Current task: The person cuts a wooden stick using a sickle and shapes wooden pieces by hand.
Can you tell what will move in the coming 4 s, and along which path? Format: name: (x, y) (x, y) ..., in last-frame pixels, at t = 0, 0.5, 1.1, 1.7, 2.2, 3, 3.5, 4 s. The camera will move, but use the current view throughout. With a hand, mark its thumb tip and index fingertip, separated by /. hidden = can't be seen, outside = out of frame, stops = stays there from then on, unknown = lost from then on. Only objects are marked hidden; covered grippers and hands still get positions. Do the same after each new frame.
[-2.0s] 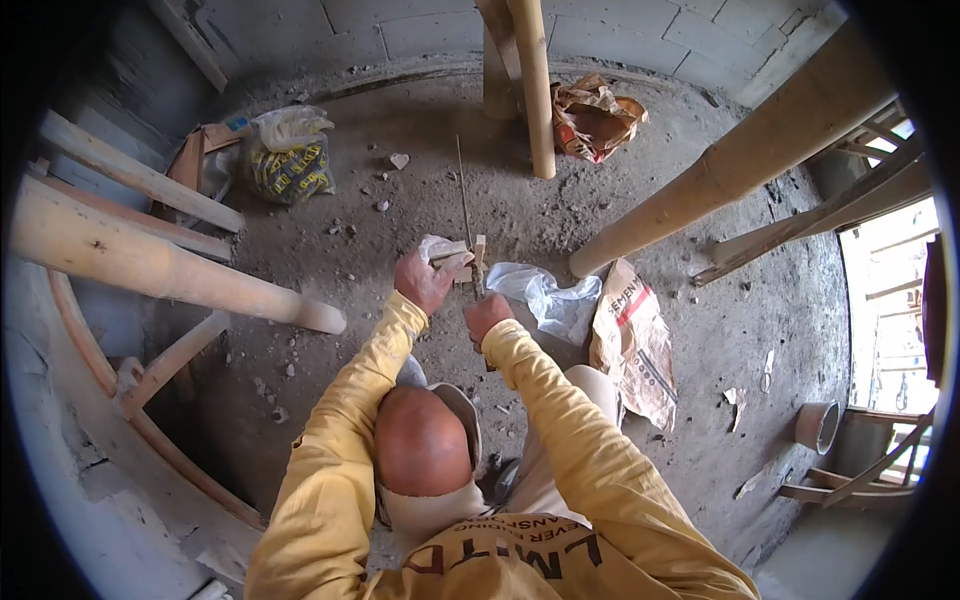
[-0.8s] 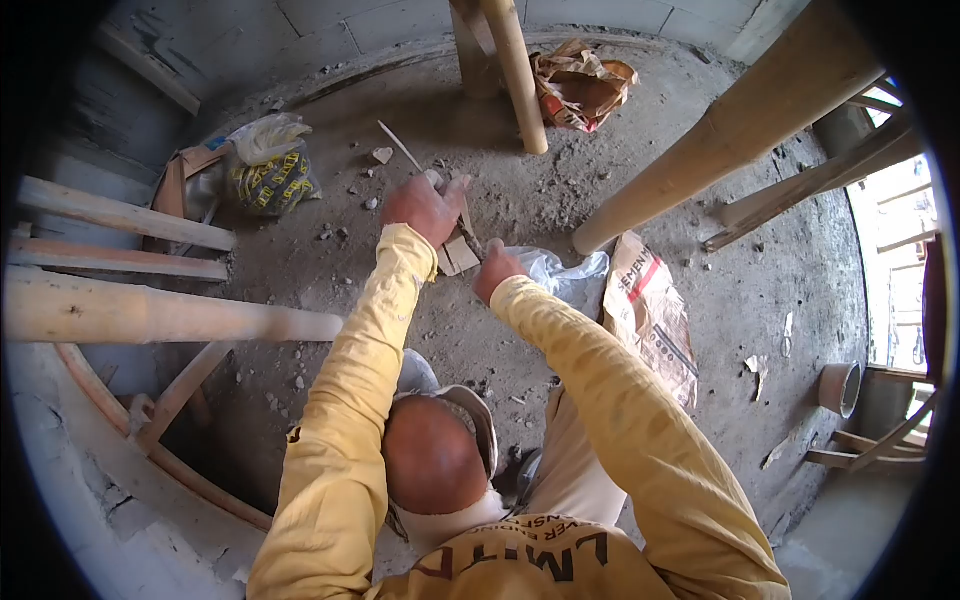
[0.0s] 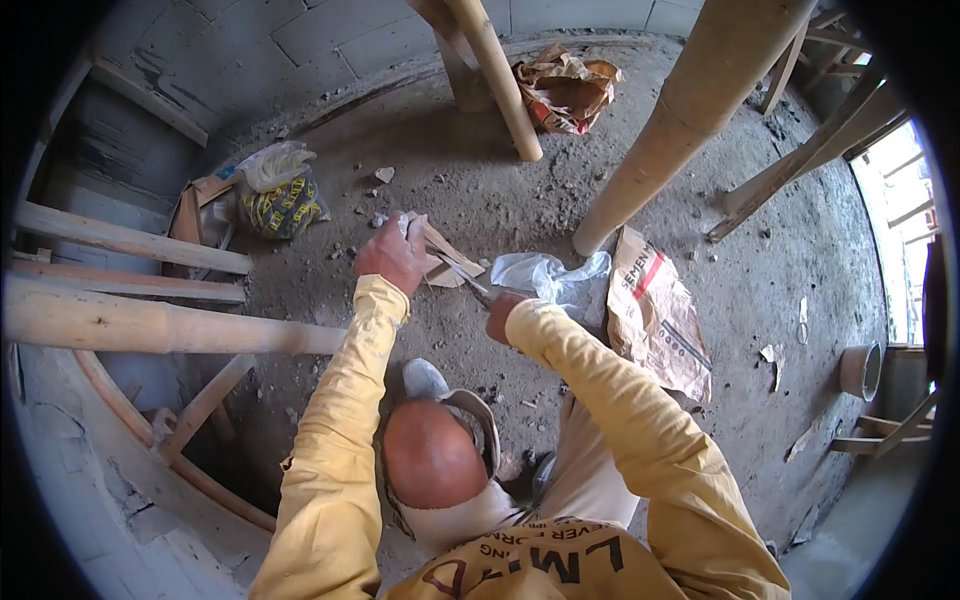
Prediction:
curved metal sickle: (456, 268) (537, 267) (537, 273) (532, 271) (532, 271) (532, 271) (532, 271) (542, 270)
flat wooden plank: (437, 268) (417, 285) (423, 301) (433, 262) (431, 305) (387, 293) (386, 261) (380, 245)
thin wooden stick: (447, 247) (423, 266) (430, 292) (437, 246) (482, 242) (470, 274) (506, 313) (397, 295)
left hand: (420, 221)/(407, 223) (384, 258)/(374, 264) (411, 302)/(397, 304) (444, 258)/(431, 259) (419, 319)/(408, 323) (324, 266)/(326, 278) (348, 229)/(324, 221) (384, 288)/(393, 285)
right hand: (521, 341)/(516, 333) (586, 318)/(590, 314) (559, 314)/(564, 301) (435, 259)/(436, 248) (492, 165)/(481, 185) (486, 261)/(486, 267) (526, 292)/(522, 300) (566, 310)/(573, 293)

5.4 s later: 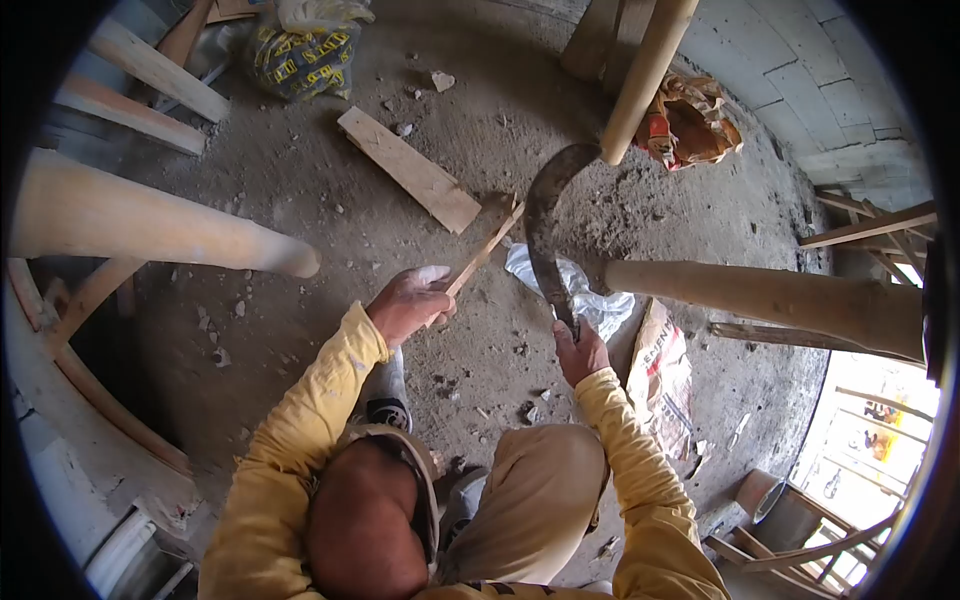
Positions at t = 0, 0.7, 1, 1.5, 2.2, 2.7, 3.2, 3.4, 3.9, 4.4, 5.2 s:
curved metal sickle: (538, 225) (548, 137) (508, 177) (497, 154) (511, 179) (509, 193) (497, 220) (520, 211) (522, 223) (780, 55) (549, 107)
thin wooden stick: (477, 261) (501, 212) (503, 207) (500, 199) (485, 191) (479, 203) (459, 260) (473, 245) (487, 234) (488, 232) (495, 223)
left hand: (450, 302)/(452, 281) (493, 216)/(477, 211) (494, 206)/(481, 210) (481, 205)/(468, 212) (470, 206)/(461, 202) (456, 208)/(450, 205) (427, 302)/(424, 291) (430, 279)/(425, 264) (443, 265)/(442, 253) (443, 261)/(441, 251) (448, 258)/(445, 249)
right hand: (557, 326)/(567, 324) (560, 296)/(582, 274) (543, 301)/(564, 280) (539, 275)/(558, 261) (537, 271)/(555, 259) (538, 275)/(557, 269) (524, 301)/(541, 291) (533, 297)/(551, 292) (536, 294)/(553, 294) (654, 137)/(620, 159) (565, 226)/(567, 241)

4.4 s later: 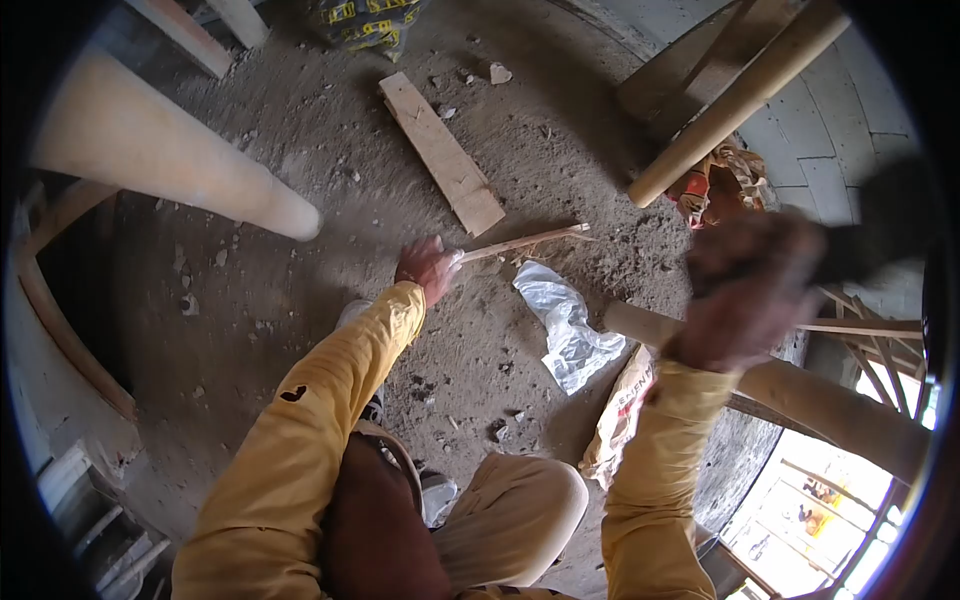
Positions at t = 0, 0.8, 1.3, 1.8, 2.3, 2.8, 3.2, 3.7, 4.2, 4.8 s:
curved metal sickle: (885, 225) (631, 147) (516, 228) (523, 263) (524, 254) (529, 242) (613, 149) (523, 257) (574, 255) (607, 225)
thin wooden stick: (510, 244) (518, 237) (513, 239) (517, 241) (523, 243) (522, 250) (515, 242) (485, 251) (479, 297) (469, 303)
left hand: (455, 262)/(455, 251) (460, 260)/(459, 250) (459, 259)/(455, 245) (464, 258)/(457, 249) (472, 272)/(457, 261) (474, 271)/(467, 265) (464, 267)/(467, 249) (462, 259)/(467, 245) (483, 297)/(487, 274) (469, 297)/(479, 303)
right hand: (760, 241)/(718, 245) (614, 273)/(605, 285) (526, 313)/(541, 313) (539, 318)/(551, 314) (546, 338)/(560, 342) (547, 334)/(557, 338) (593, 285)/(584, 294) (532, 333)/(544, 341) (562, 332)/(586, 330) (568, 323)/(574, 327)

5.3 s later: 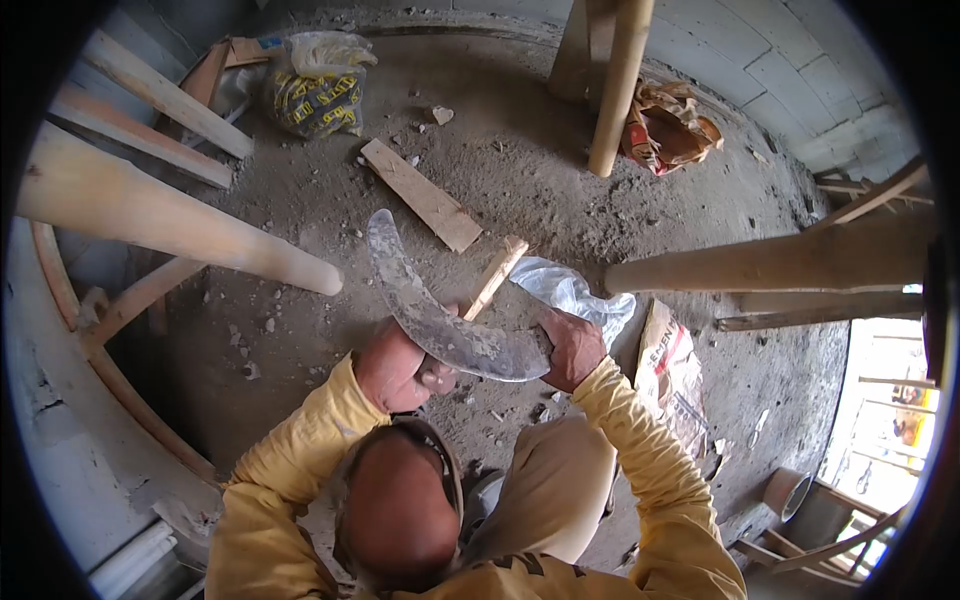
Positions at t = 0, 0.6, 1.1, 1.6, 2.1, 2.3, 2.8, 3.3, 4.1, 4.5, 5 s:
curved metal sickle: (447, 339) (604, 438) (668, 478) (628, 498) (619, 534) (611, 536) (764, 510) (603, 535) (620, 526) (754, 504) (607, 523)
thin wooden stick: (487, 288) (654, 505) (675, 504) (675, 526) (690, 529) (681, 520) (655, 530) (675, 513) (692, 521) (651, 520) (684, 518)
left hand: (446, 306)/(476, 311) (629, 534)/(624, 527) (657, 531)/(658, 504) (634, 571)/(635, 550) (636, 567)/(664, 558) (614, 569)/(644, 559) (625, 575)/(622, 559) (624, 554)/(637, 540) (638, 568)/(660, 555) (628, 573)/(615, 556) (654, 549)/(640, 558)
right hand: (533, 351)/(539, 321) (684, 459)/(693, 453) (677, 534)/(692, 531) (680, 525)/(692, 517) (668, 545)/(684, 536) (674, 536)/(686, 529) (745, 523)/(743, 522) (670, 538)/(685, 531) (683, 529)/(695, 517) (735, 516)/(738, 513) (654, 539)/(674, 528)

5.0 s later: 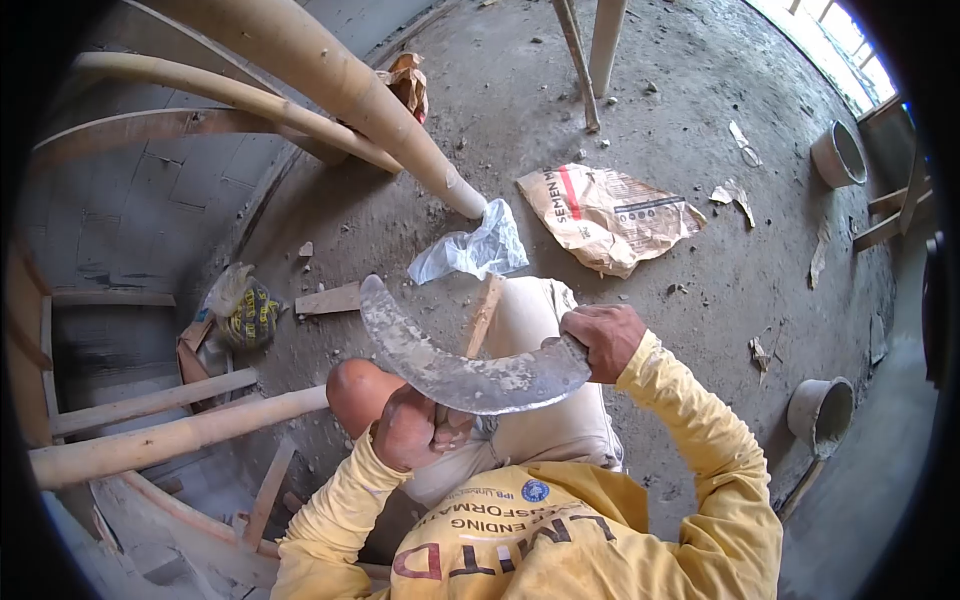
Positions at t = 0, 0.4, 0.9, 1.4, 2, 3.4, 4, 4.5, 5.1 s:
curved metal sickle: (462, 382) (512, 372) (487, 348) (488, 415) (493, 361) (657, 228) (587, 233) (523, 266) (486, 390)
thin wooden stick: (477, 333) (504, 350) (466, 356) (504, 365) (477, 331) (439, 370) (472, 359) (470, 319) (510, 333)
left hand: (443, 379)/(474, 392) (455, 409)/(472, 434) (444, 357)/(474, 376) (462, 392)/(488, 418) (443, 355)/(472, 378) (417, 398)/(462, 391) (492, 373)/(497, 340) (455, 351)/(477, 370) (465, 391)/(479, 411)
right hand: (573, 358)/(579, 333) (621, 310)/(616, 289) (591, 351)/(600, 330) (587, 340)/(587, 328) (595, 356)/(605, 338) (658, 273)/(668, 283) (543, 336)/(539, 348) (576, 333)/(583, 310) (597, 329)/(597, 316)

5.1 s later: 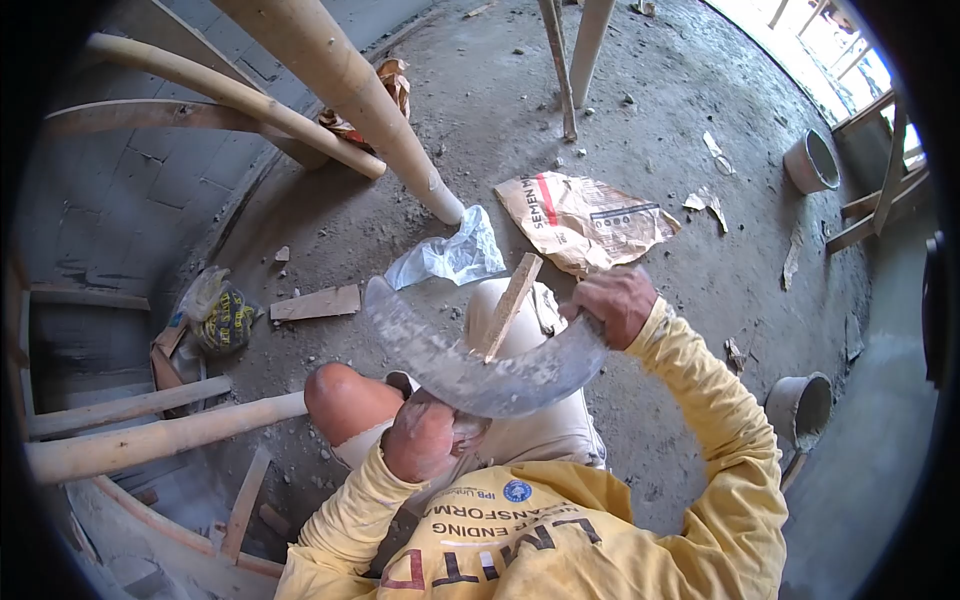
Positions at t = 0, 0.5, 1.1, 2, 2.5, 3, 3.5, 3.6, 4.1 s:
curved metal sickle: (473, 384) (631, 288) (575, 227) (622, 243) (446, 374) (519, 319) (442, 380) (437, 382) (508, 256)
thin wooden stick: (499, 321) (465, 338) (459, 351) (458, 380) (449, 327) (456, 379) (437, 310) (436, 310) (412, 330)
left hand: (456, 380)/(471, 400) (440, 357)/(462, 389) (429, 370)/(446, 417) (412, 389)/(441, 418) (442, 373)/(455, 376) (426, 406)/(456, 421) (410, 347)/(434, 369) (409, 349)/(429, 372) (385, 356)/(421, 381)
right hand: (581, 322)/(582, 309) (638, 307)/(640, 290) (612, 279)/(617, 267) (642, 257)/(644, 249) (547, 358)/(553, 337) (597, 289)/(599, 281) (540, 358)/(544, 335) (534, 357)/(537, 335) (570, 302)/(576, 286)

